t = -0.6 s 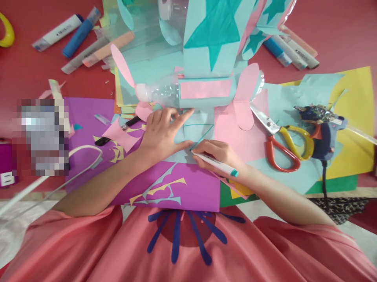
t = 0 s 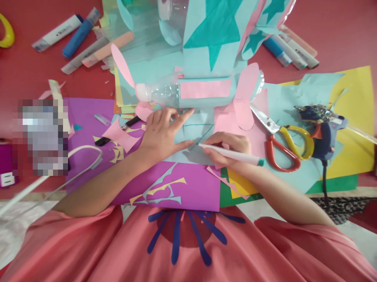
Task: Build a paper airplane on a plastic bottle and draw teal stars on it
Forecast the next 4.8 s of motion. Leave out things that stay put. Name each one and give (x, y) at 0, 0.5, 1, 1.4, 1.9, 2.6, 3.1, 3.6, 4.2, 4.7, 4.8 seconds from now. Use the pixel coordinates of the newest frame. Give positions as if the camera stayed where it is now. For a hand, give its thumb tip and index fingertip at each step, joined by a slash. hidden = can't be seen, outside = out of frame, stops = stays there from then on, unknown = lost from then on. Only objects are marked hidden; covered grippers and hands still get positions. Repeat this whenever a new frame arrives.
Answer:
white marker with teal end: (232, 155) (231, 128) (223, 127) (223, 128) (222, 134) (220, 142) (218, 149) (221, 148) (227, 125) stops
left hand: (193, 141)/(190, 111) (188, 139)/(190, 110) (188, 138)/(190, 110) (188, 139)/(190, 111) (188, 138)/(191, 110) (183, 130)/(189, 110) stops
right hand: (202, 149)/(204, 149) (215, 125)/(208, 120) (209, 127)/(205, 119) (208, 128)/(203, 121) (206, 133)/(200, 130) (204, 145)/(199, 145) (200, 152)/(198, 156) (204, 149)/(201, 153) (213, 124)/(209, 118) stops

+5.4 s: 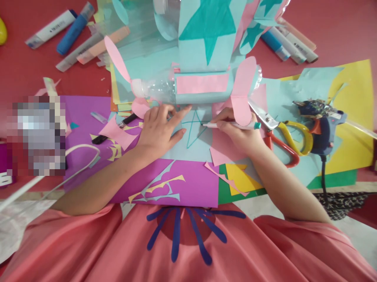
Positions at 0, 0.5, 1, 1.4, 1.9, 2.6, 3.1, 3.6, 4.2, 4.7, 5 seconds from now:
white marker with teal end: (231, 125) (236, 131) (236, 134) (241, 125) (209, 132) (209, 133) (221, 137) (235, 143) (240, 146) (232, 126) (225, 120)
right hand: (217, 123)/(214, 129) (223, 131)/(227, 141) (224, 136)/(232, 142) (228, 113)/(221, 133) (198, 135)/(193, 130) (198, 137)/(192, 131) (208, 140)/(204, 138) (219, 146)/(219, 148) (225, 150)/(225, 153) (219, 124)/(213, 124) (212, 121)/(209, 116)

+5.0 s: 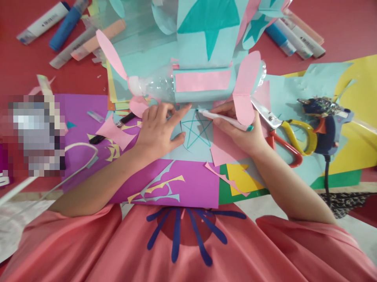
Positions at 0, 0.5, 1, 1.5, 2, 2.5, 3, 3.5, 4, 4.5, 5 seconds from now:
white marker with teal end: (226, 119) (224, 122) (226, 122) (225, 125) (225, 122) (227, 122) (228, 123) (228, 123) (227, 125) (229, 125) (231, 127)
right hand: (213, 120)/(209, 114) (211, 125)/(205, 118) (212, 123)/(207, 119) (210, 125)/(206, 123) (211, 122)/(208, 118) (213, 121)/(210, 119) (214, 121)/(211, 121) (214, 121)/(212, 122) (213, 123)/(211, 123) stops

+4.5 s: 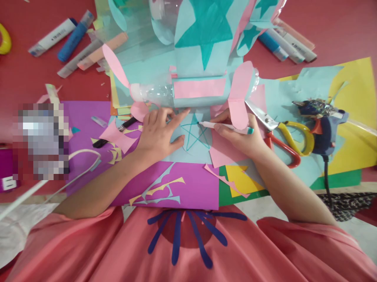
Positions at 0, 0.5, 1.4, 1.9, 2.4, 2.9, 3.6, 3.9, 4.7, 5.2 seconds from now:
white marker with teal end: (226, 127) (228, 129) (233, 121) (223, 128) (222, 128) (220, 130) (223, 129) (225, 127) (221, 132) (221, 128)
right hand: (212, 126)/(209, 127) (214, 129)/(207, 126) (212, 116)/(208, 116) (201, 127)/(203, 129) (200, 128)/(203, 128) (200, 129)/(201, 131) (199, 128)/(203, 131) (203, 125)/(206, 123) (200, 132)/(204, 135) (200, 127)/(204, 130)

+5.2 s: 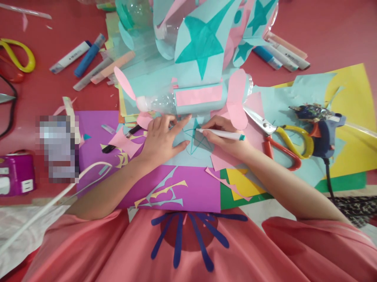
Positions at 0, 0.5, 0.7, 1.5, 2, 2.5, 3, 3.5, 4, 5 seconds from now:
white marker with teal end: (221, 133) (223, 133) (222, 134) (223, 133) (225, 133) (223, 135) (227, 133) (223, 134) (224, 138) (229, 135)
right hand: (201, 133)/(205, 135) (203, 132)/(206, 135) (203, 134)/(206, 137) (201, 132)/(204, 134) (204, 132)/(209, 134) (203, 136)/(208, 137) (206, 134)/(208, 136) (204, 133)/(207, 137) (203, 138)/(208, 143) (207, 134)/(211, 139)

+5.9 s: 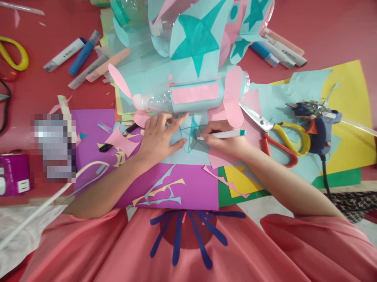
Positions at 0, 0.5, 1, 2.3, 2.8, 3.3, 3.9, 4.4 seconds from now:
white marker with teal end: (221, 135) (221, 135) (222, 130) (222, 135) (225, 128) (224, 133) (227, 127) (225, 133)
right hand: (201, 136)/(207, 142) (200, 135)/(206, 141) (203, 128)/(205, 132) (202, 137)/(209, 141) (204, 123)/(213, 132) (201, 134)/(213, 139) (205, 121)/(217, 133) (199, 131)/(215, 138)

